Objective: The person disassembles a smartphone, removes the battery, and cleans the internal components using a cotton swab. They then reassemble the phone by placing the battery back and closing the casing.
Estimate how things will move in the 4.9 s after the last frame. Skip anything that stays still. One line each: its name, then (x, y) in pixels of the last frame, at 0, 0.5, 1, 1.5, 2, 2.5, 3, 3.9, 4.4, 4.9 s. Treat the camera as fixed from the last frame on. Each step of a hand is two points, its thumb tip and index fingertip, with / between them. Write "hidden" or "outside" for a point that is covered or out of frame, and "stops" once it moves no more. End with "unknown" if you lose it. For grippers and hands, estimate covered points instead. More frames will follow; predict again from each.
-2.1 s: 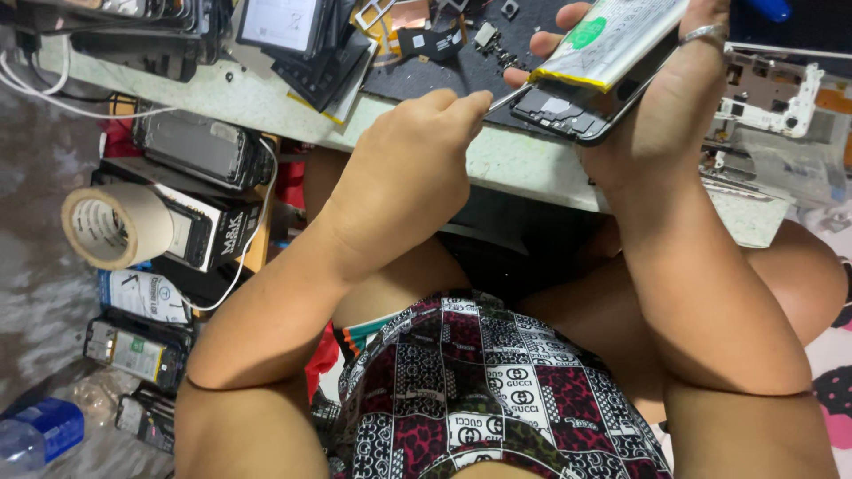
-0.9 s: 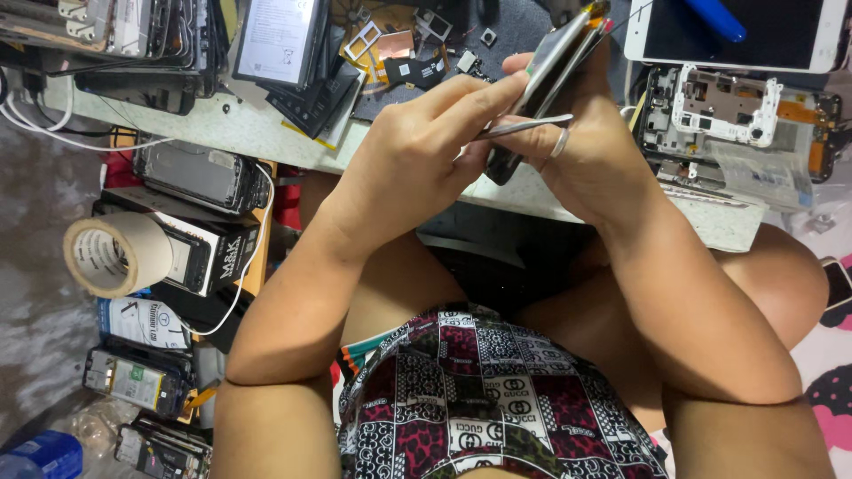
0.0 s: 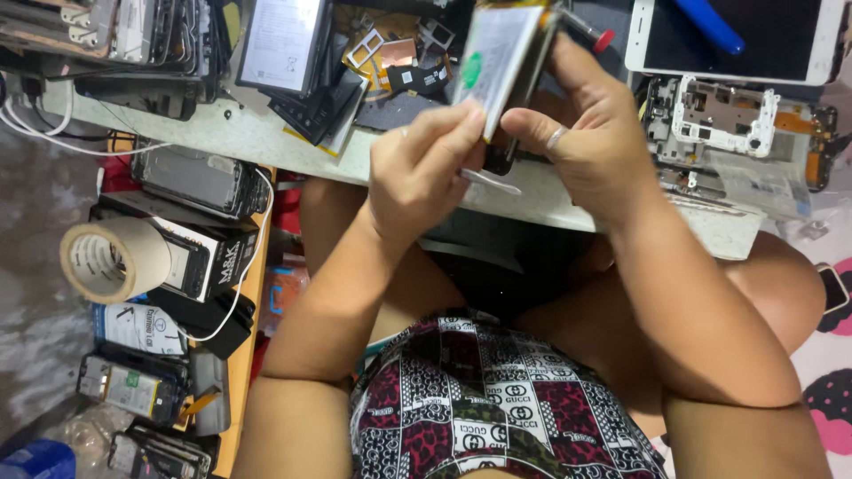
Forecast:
silver battery with yellow edges and green sticker: (499, 64) (488, 87) (496, 84) (493, 77) (490, 77) (490, 79) (489, 80) (498, 82) (496, 98) (504, 110)
opened smartphone chassis: (526, 87) (518, 108) (532, 100) (530, 98) (506, 146) (506, 146) (506, 146) (512, 143) (491, 162) (508, 51)
thin metal pry tool: (486, 181) (496, 184) (501, 192) (506, 188) (504, 196) (505, 199) (503, 200) (489, 177) (482, 82) (427, 25)
left hand: (477, 138)/(486, 108) (480, 151)/(482, 129) (469, 159)/(486, 127) (477, 160)/(488, 121) (476, 163)/(489, 125) (477, 161)/(489, 125) (477, 160)/(490, 125) (470, 132)/(479, 106) (476, 101)/(455, 39) (481, 61)/(477, 28)
right hand: (485, 115)/(499, 23) (492, 136)/(526, 18) (510, 152)/(551, 45) (522, 152)/(536, 91) (519, 127)/(534, 73) (523, 124)/(548, 70) (518, 127)/(548, 72) (492, 142)/(533, 55) (494, 149)/(530, 49) (502, 144)/(555, 18)

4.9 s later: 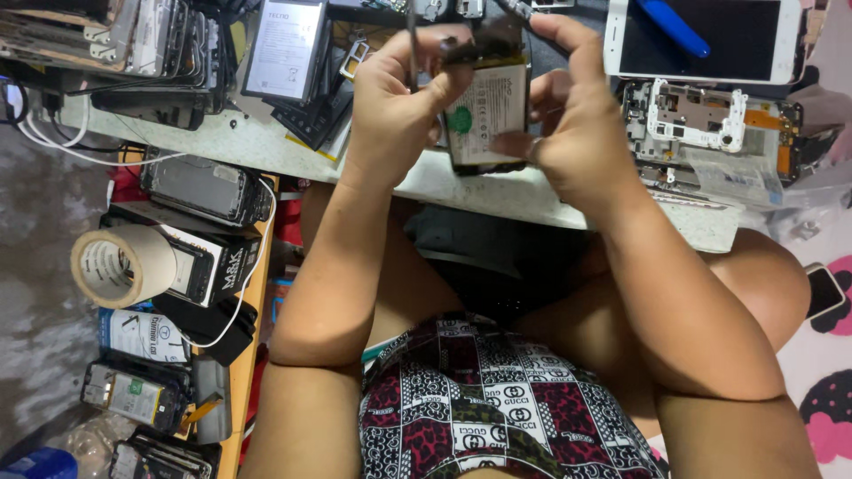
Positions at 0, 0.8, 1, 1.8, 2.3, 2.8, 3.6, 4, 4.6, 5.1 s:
silver battery with yellow edges and green sticker: (486, 113) (507, 55) (527, 58) (469, 115) (469, 116) (470, 115) (470, 116) (473, 111) (473, 113) (479, 145)
opened smartphone chassis: (486, 60) (568, 79) (519, 105) (492, 141) (515, 64) stops
thin metal pry tool: (413, 40) (384, 60) (411, 56) (416, 191) (427, 194) (430, 198) (440, 194) (457, 191) (478, 77) outside
left hand: (463, 70)/(459, 41) (431, 49)/(453, 64) (452, 68)/(469, 72) (436, 177)/(435, 155) (443, 190)/(442, 177) (448, 191)/(447, 181) (455, 191)/(459, 175) (453, 207)/(472, 188) outside (500, 57)/(518, 18)
right hand: (486, 145)/(527, 30) (605, 17)/outside (616, 2)/outside (482, 78)/(486, 22) (495, 153)/(491, 116) (495, 150)/(496, 124) (499, 152)/(479, 122) (489, 137)/(476, 127) (511, 133)/(498, 131) (515, 145)/(492, 133)

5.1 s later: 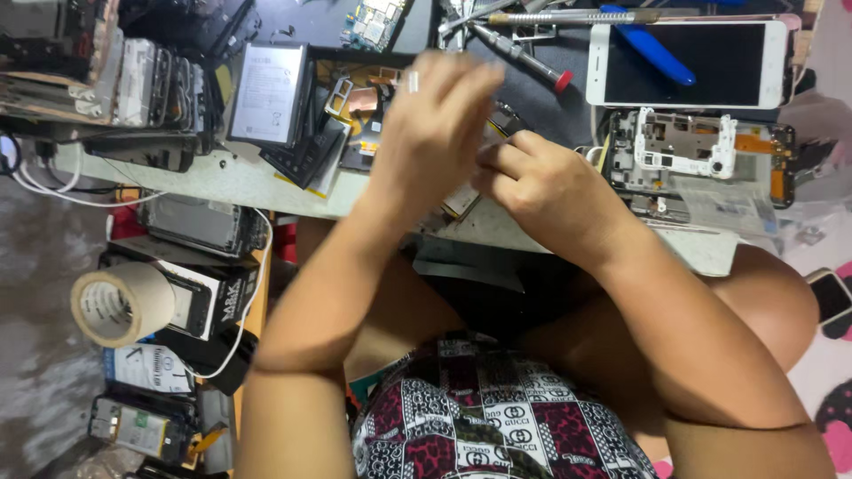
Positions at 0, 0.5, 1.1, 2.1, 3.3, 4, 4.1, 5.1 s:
silver battery with yellow edges and green sticker: (466, 190) (466, 128) (477, 157) (452, 143) (395, 103) (423, 131) (431, 134) (448, 126)
opened smartphone chassis: (503, 120) (503, 120) (498, 119) (498, 114) (498, 114) (481, 119) (484, 116) (458, 125)
left hand: (482, 105)/(495, 71) (481, 199)/(482, 132) (480, 206)/(469, 132) (468, 186)/(463, 185) (376, 137)/(353, 117) (413, 138)/(405, 109) (412, 141)/(411, 117) (413, 126)/(411, 107)
right hand: (501, 189)/(478, 179) (504, 192)/(493, 181) (514, 203)/(504, 194) (465, 159)/(458, 158) (517, 134)/(521, 110) (455, 195)/(451, 161) (460, 190)/(456, 160) (459, 183)/(470, 137)

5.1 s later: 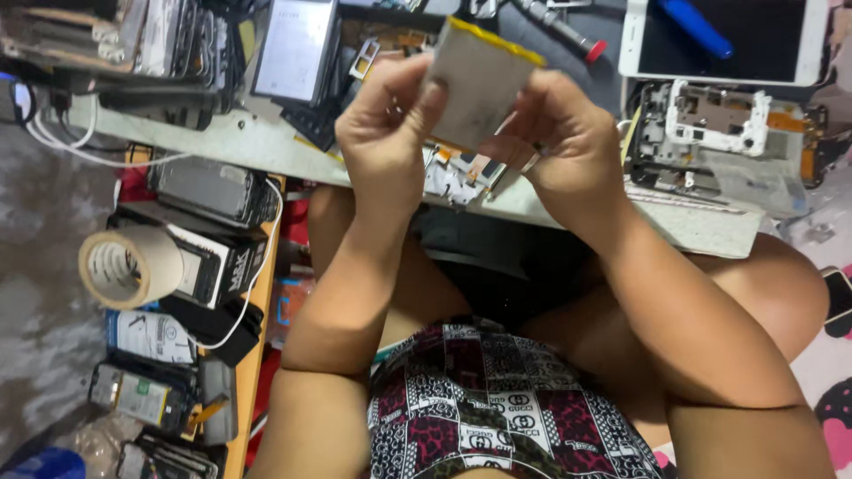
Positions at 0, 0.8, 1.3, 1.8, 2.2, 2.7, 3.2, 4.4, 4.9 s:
silver battery with yellow edges and green sticker: (477, 87) (499, 136) (495, 133) (468, 150) (285, 71) (288, 52) stops
opened smartphone chassis: (466, 173) (466, 173) (466, 173) (466, 173) (466, 173) (466, 173) (494, 131) (496, 131) (479, 127)
left hand: (442, 84)/(440, 64) (460, 139)/(471, 127) (467, 149)/(467, 116) (449, 159)/(447, 145) (232, 39)/(233, 53) (274, 36)/(259, 16) (458, 118)/(442, 128) (458, 169)/(464, 150) (411, 143)/(407, 129)
right hand: (485, 147)/(499, 99) (547, 152)/(519, 103) (513, 148)/(503, 124) (489, 163)/(483, 151) (522, 123)/(503, 106) (512, 167)/(527, 163) (507, 163)/(540, 162) (529, 100)/(510, 89) (488, 184)/(483, 151)

